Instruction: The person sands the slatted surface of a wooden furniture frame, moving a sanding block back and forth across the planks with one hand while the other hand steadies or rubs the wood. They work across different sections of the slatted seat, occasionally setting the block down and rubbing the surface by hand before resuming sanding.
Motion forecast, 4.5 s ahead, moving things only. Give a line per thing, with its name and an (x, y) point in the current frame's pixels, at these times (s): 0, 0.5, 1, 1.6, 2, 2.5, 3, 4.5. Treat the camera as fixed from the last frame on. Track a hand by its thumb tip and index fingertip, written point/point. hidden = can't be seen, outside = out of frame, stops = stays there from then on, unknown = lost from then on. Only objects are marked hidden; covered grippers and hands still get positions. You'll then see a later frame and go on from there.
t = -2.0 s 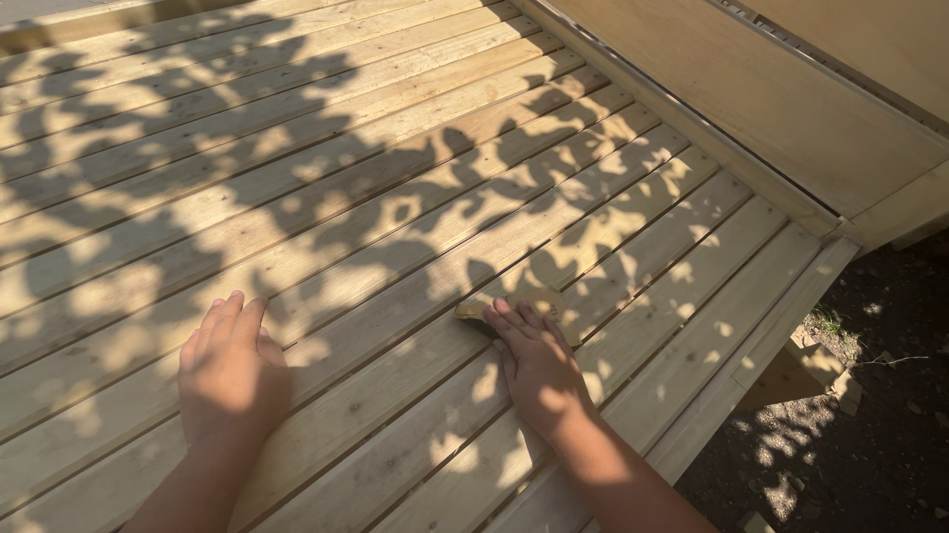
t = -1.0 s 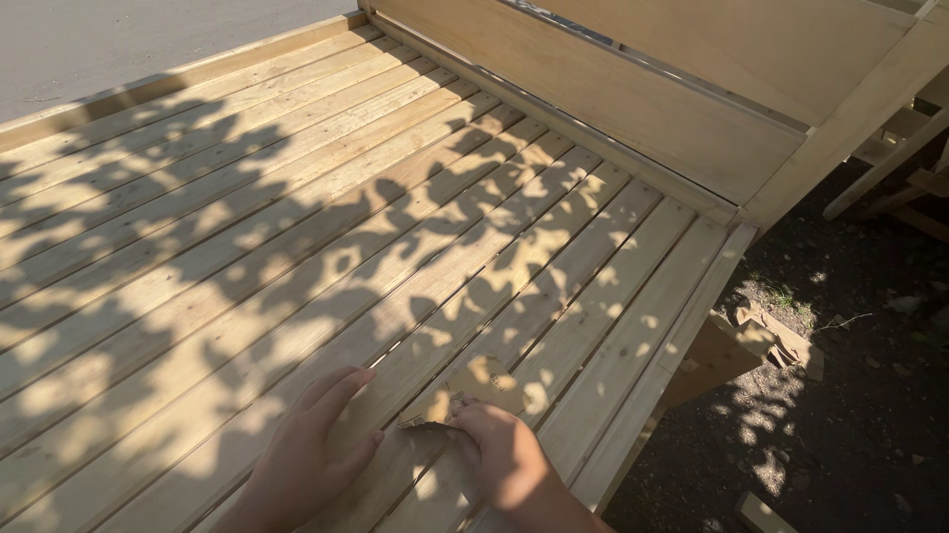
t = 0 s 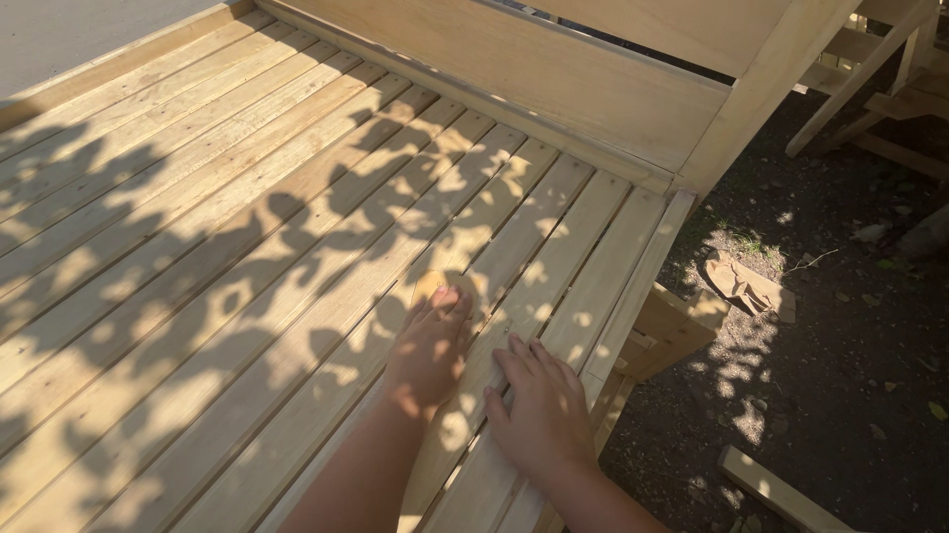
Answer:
folded sandpaper pad, tan with a black abrasive side: (440, 295) (359, 417) (382, 388) (402, 365) (448, 297) (365, 431) (412, 373) (334, 436)
left hand: (466, 334)/(470, 298) (376, 459)/(385, 419) (389, 435)/(401, 392) (406, 414)/(421, 369) (461, 338)/(473, 304) (379, 480)/(394, 438) (426, 411)/(440, 385) (357, 487)/(359, 440)
right hand: (491, 393)/(499, 348) (479, 388)/(490, 336) (483, 384)/(495, 330) (486, 379)/(496, 327) (485, 383)/(495, 328) (484, 381)/(496, 327) (489, 378)/(501, 329) (439, 427)/(450, 368)

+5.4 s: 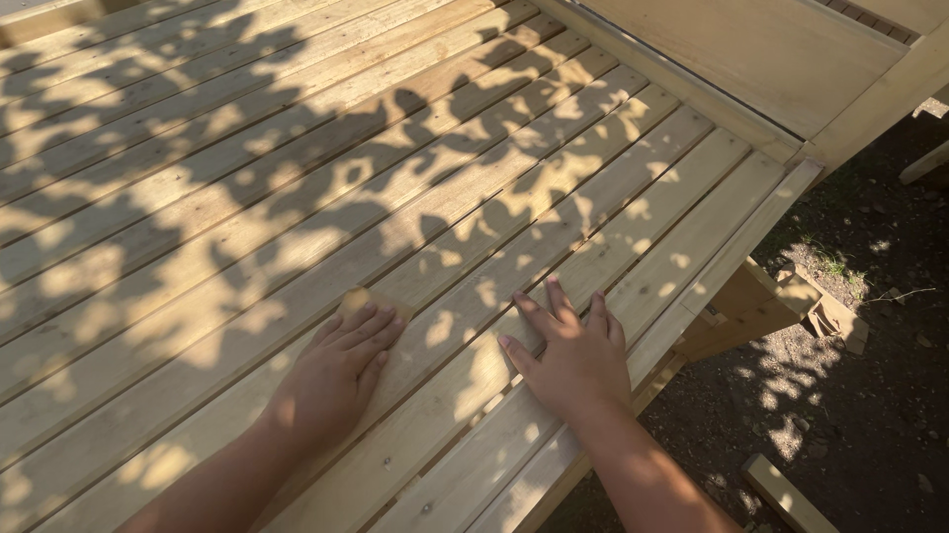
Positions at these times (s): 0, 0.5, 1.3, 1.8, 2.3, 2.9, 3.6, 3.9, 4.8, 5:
folded sandpaper pad, tan with a black abrasive side: (369, 315) (376, 405) (434, 396) (569, 270) (530, 307) (504, 328) (486, 418) (624, 277) (589, 256) (506, 329)
left hand: (380, 356)/(397, 321) (385, 456)/(406, 412) (430, 459)/(453, 420) (576, 314)/(596, 286) (531, 350)/(551, 325) (501, 379)/(525, 353) (488, 473)/(515, 441) (626, 344)/(651, 297) (596, 303)/(614, 266) (493, 383)/(520, 357)
right hand: (501, 340)/(516, 290) (576, 314)/(579, 281) (588, 311)/(594, 286) (582, 311)/(623, 277) (592, 301)/(616, 276) (584, 312)/(606, 295) (592, 311)/(614, 291) (600, 315)/(624, 289) (579, 312)/(603, 293) (573, 309)/(592, 294)

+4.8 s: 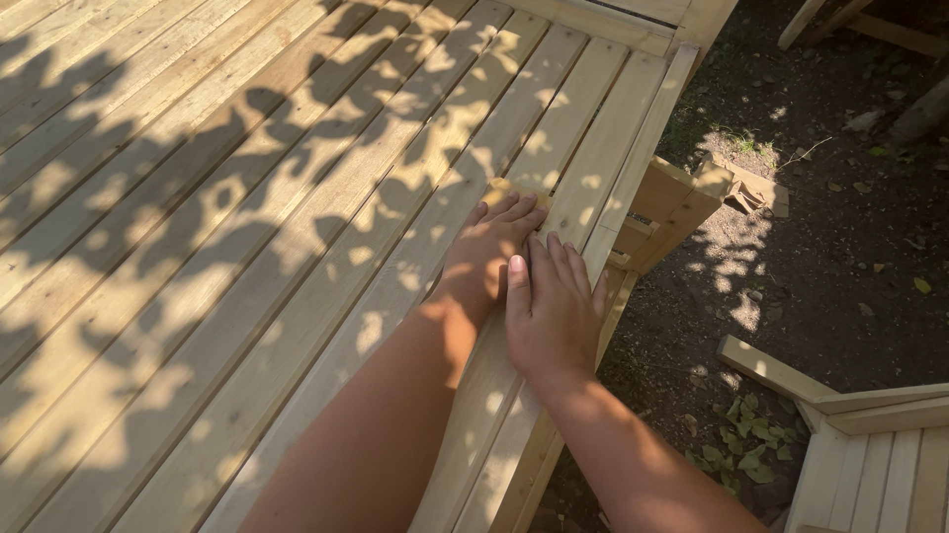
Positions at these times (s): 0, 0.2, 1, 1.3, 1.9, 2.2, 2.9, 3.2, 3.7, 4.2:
folded sandpaper pad, tan with a black abrasive side: (513, 206) (453, 305) (483, 254) (369, 410) (419, 266) (335, 393) (337, 397) (433, 250) (345, 391) (409, 205)
left hand: (534, 250)/(540, 207) (456, 362)/(475, 327) (501, 293)/(505, 269) (391, 440)/(399, 391) (434, 304)/(445, 276) (351, 429)/(362, 379) (357, 438)/(370, 389) (448, 283)/(462, 248) (353, 445)/(368, 394) (426, 241)/(433, 203)
right hand: (516, 265)/(535, 237) (509, 263)/(526, 242) (511, 266)/(522, 238) (480, 298)/(495, 251) (481, 302)/(496, 252) (471, 309)/(496, 252) (472, 307)/(498, 248) (473, 312)/(500, 252) (464, 299)/(504, 243) (443, 287)/(482, 243)

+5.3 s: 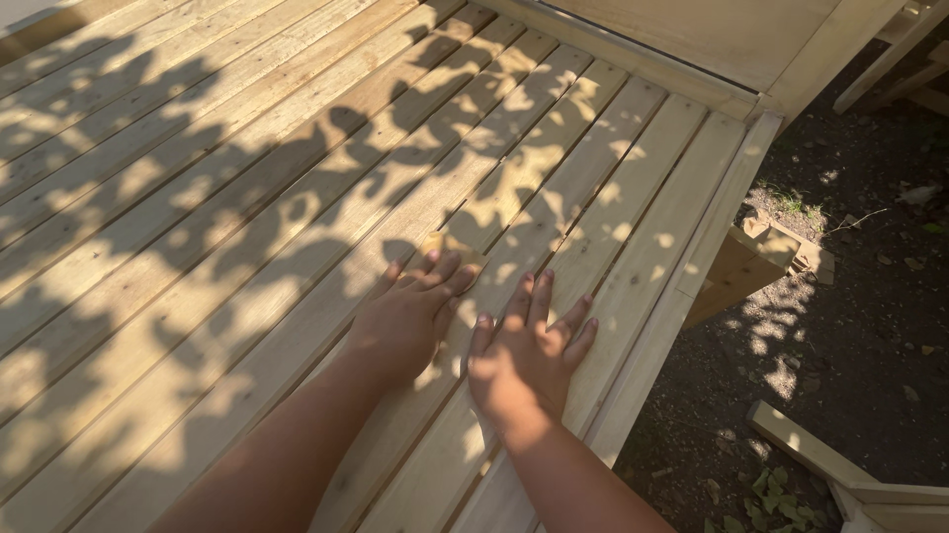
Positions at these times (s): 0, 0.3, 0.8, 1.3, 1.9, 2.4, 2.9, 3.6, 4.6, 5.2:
folded sandpaper pad, tan with a black abrasive side: (445, 262) (321, 411) (466, 236) (369, 293) (278, 384) (411, 183) (270, 336) (271, 471) (337, 505) (531, 370)
left hand: (451, 310)/(466, 273) (335, 457)/(354, 402) (486, 280)/(503, 239) (380, 337)/(397, 291) (291, 420)/(312, 368) (432, 208)/(440, 177) (290, 375)/(305, 327) (285, 505)/(311, 450) outside/(375, 495) (547, 443)/(561, 413)
right hand: (486, 321)/(531, 280) (487, 323)/(530, 277) (492, 319)/(539, 277) (494, 322)/(538, 277) (496, 318)/(542, 273) (496, 323)/(543, 276) (500, 321)/(544, 279) (504, 313)/(546, 269) (502, 302)/(533, 272) (563, 336)/(565, 296)

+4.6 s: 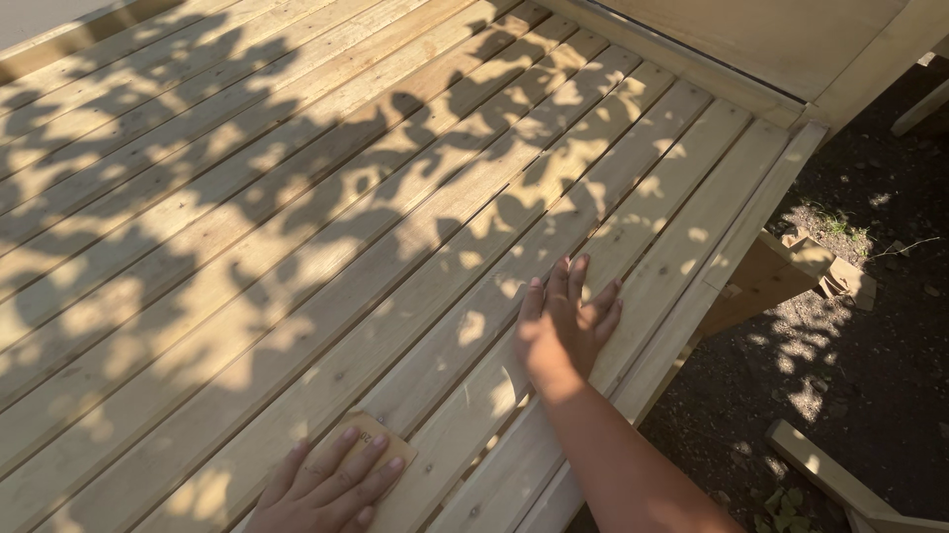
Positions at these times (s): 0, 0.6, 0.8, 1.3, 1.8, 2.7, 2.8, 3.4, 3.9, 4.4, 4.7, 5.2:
folded sandpaper pad, tan with a black abrasive side: (366, 453) (555, 353) outside (584, 319) (591, 301) outside (446, 484) outside (502, 439) (455, 492) (505, 431) outside
left hand: (378, 498)/(401, 449) (564, 422)/(580, 397) outside (591, 393)/(611, 351) (606, 373)/(630, 321) outside outside/(484, 506) outside (522, 507)/(550, 450) outside/(499, 507) (521, 495)/(549, 443) outside
right hand: (533, 287)/(565, 263) (590, 321)/(595, 286) (567, 327)/(575, 287) (612, 352)/(630, 294) (608, 342)/(637, 287) (489, 456)/(533, 412) (488, 466)/(529, 419) (508, 465)/(536, 409) (564, 477)/(588, 424) (558, 472)/(610, 441) stops

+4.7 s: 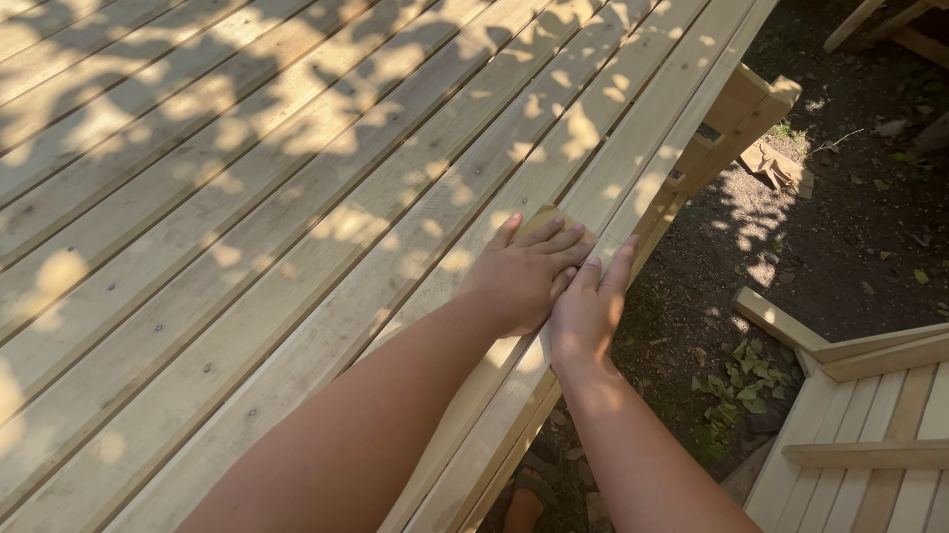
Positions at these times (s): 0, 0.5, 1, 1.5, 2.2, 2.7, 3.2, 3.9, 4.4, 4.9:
folded sandpaper pad, tan with a black abrasive side: (552, 234) (464, 353) (412, 421) (524, 219) (509, 238) (349, 440) (523, 229) (566, 218) (404, 435) (503, 208)
left hand: (572, 277)/(588, 242) (472, 410)/(499, 368) (419, 483)/(451, 433) (542, 258)/(559, 226) (518, 279)/(538, 247) (367, 484)/(391, 438) (544, 271)/(562, 237) (582, 260)/(598, 226) (414, 488)/(446, 442) (478, 173)/(491, 185)
right hand: (598, 258)/(634, 236) (596, 261)/(633, 236) (592, 259)/(629, 236) (591, 265)/(623, 242) (587, 264)/(622, 241) (585, 263)/(624, 242) (591, 264)/(627, 239) (597, 263)/(633, 239) (591, 262)/(629, 238) (555, 255)/(610, 228)

